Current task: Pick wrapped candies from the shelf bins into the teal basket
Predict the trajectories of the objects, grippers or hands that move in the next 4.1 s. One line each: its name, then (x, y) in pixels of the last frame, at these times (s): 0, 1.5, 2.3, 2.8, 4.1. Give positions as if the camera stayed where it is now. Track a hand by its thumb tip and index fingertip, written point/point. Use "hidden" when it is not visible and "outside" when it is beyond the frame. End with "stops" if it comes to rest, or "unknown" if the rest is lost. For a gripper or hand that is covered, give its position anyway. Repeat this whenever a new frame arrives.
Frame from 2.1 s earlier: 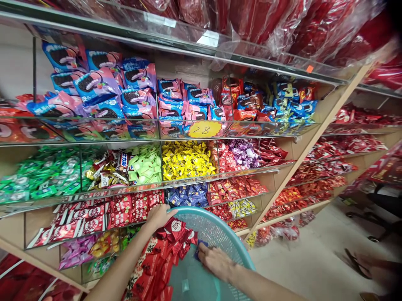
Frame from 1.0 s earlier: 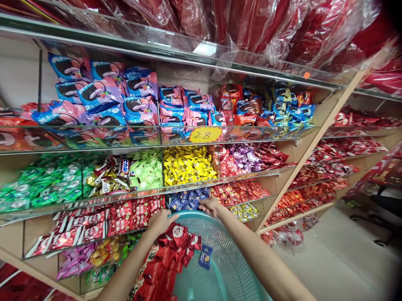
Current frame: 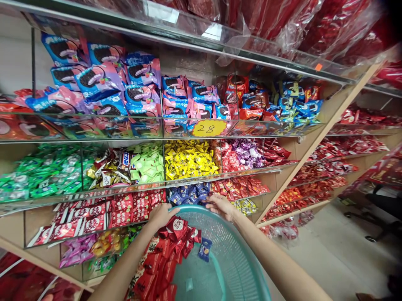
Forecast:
blue wrapped candy: (205, 201) (206, 239) (204, 237) hidden (211, 247)
right hand: (207, 199)/(209, 200) (200, 248)/(210, 247) (203, 242)/(205, 250) unknown

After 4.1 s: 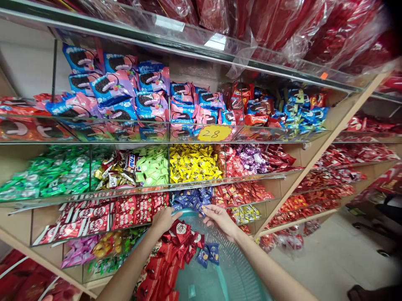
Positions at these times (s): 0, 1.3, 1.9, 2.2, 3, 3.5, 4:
blue wrapped candy: (202, 212) (210, 241) (207, 251) (206, 251) hidden hidden hidden
right hand: (204, 210)/(202, 211) (212, 241)/(211, 238) (213, 246)/(210, 235) (213, 241)/(209, 236) unknown

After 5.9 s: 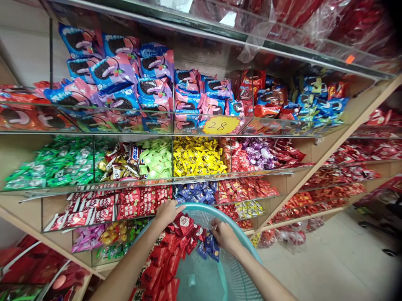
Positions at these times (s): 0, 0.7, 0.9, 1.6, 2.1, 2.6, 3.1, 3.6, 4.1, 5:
teal plastic basket: (198, 260) (200, 257) (200, 254) (201, 256) (201, 257) (201, 258) (199, 257) (199, 257) (200, 265) (191, 269)
blue wrapped candy: (202, 250) (203, 250) (203, 250) (203, 250) (203, 250) (203, 250) (202, 251) (203, 251) (202, 257) (194, 260)
blue wrapped candy: hidden hidden hidden hidden (202, 194) (208, 215) (206, 235) (203, 235) (207, 243) hidden
left hand: (186, 206)/(178, 207) (185, 205)/(178, 206) (185, 205)/(178, 206) (185, 205)/(178, 206) (185, 205)/(178, 206) (185, 206)/(178, 206) (185, 205)/(178, 206) (185, 205)/(178, 206) (182, 210)/(174, 213) (172, 213)/(165, 217)

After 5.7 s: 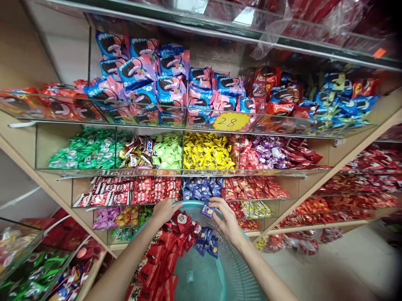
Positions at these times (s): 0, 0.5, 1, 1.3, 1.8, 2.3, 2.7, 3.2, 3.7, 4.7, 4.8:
teal plastic basket: (196, 257) (196, 258) (195, 258) (194, 256) (191, 253) (188, 248) (190, 248) (193, 252) (195, 256) (225, 277) (231, 279)
blue wrapped candy: (200, 247) (198, 247) (197, 248) (194, 247) (192, 246) (189, 241) (191, 241) (193, 244) (195, 246) hidden hidden
blue wrapped candy: (208, 211) (209, 225) (206, 233) (206, 232) hidden hidden hidden hidden hidden hidden hidden
blue wrapped candy: hidden hidden hidden hidden hidden (185, 190) (187, 187) (196, 190) (210, 202) (237, 234) (243, 239)
left hand: (182, 203)/(175, 207) (179, 203)/(171, 207) (176, 205)/(169, 207) (172, 205)/(165, 208) (171, 204)/(164, 209) (169, 201)/(163, 206) (171, 201)/(164, 206) (173, 202)/(166, 206) (173, 202)/(167, 206) (201, 206)/(191, 208) (208, 204)/(198, 206)
right hand: (214, 211)/(208, 208) (217, 224)/(211, 224) (218, 234)/(211, 237) (213, 233)/(209, 235) (199, 196)/(191, 193) (187, 195)/(182, 195) (188, 187)/(190, 193) (196, 189)/(198, 189) (215, 205)/(214, 204) (247, 236)/(236, 236) (254, 240)/(242, 238)

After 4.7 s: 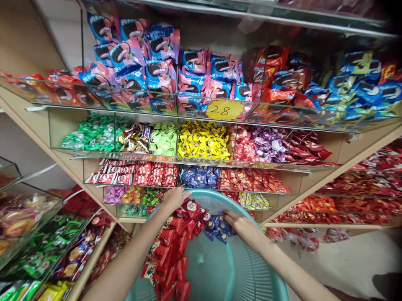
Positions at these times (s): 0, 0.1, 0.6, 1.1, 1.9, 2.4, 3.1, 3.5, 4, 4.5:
teal plastic basket: (206, 253) (210, 254) (235, 253) (212, 240) (185, 234) (176, 235) (171, 229) (175, 229) stops
left hand: (191, 191)/(184, 193) (199, 191)/(190, 192) (232, 195)/(221, 195) (203, 190)/(202, 190) (182, 183)/(183, 184) (171, 185)/(172, 186) (150, 189)/(152, 189) stops
right hand: (231, 221)/(221, 221) (237, 225)/(227, 223) (284, 250)/(280, 245) (252, 232)/(253, 229) (217, 221)/(220, 225) (211, 216)/(215, 220) (197, 203)/(201, 207) (197, 200)/(202, 207) (202, 187)/(200, 182) (202, 177)/(202, 181)

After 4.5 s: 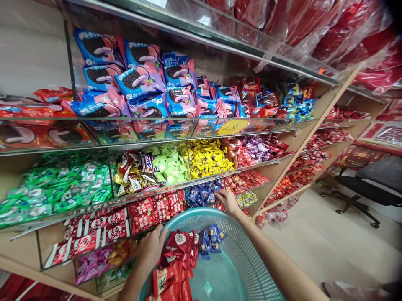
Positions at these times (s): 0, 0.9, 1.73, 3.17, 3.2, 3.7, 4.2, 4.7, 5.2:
blue wrapped candy: (214, 196) (207, 204) (207, 225) (207, 228) (207, 228) (215, 227) (214, 232) (212, 232) (216, 230)
right hand: (215, 194)/(214, 197) (217, 219)/(207, 214) (210, 216)/(211, 220) (219, 239)/(204, 221) (219, 238)/(204, 221) (214, 236)/(213, 211) (214, 226)/(218, 242) (214, 225)/(214, 242) (217, 209)/(218, 208)

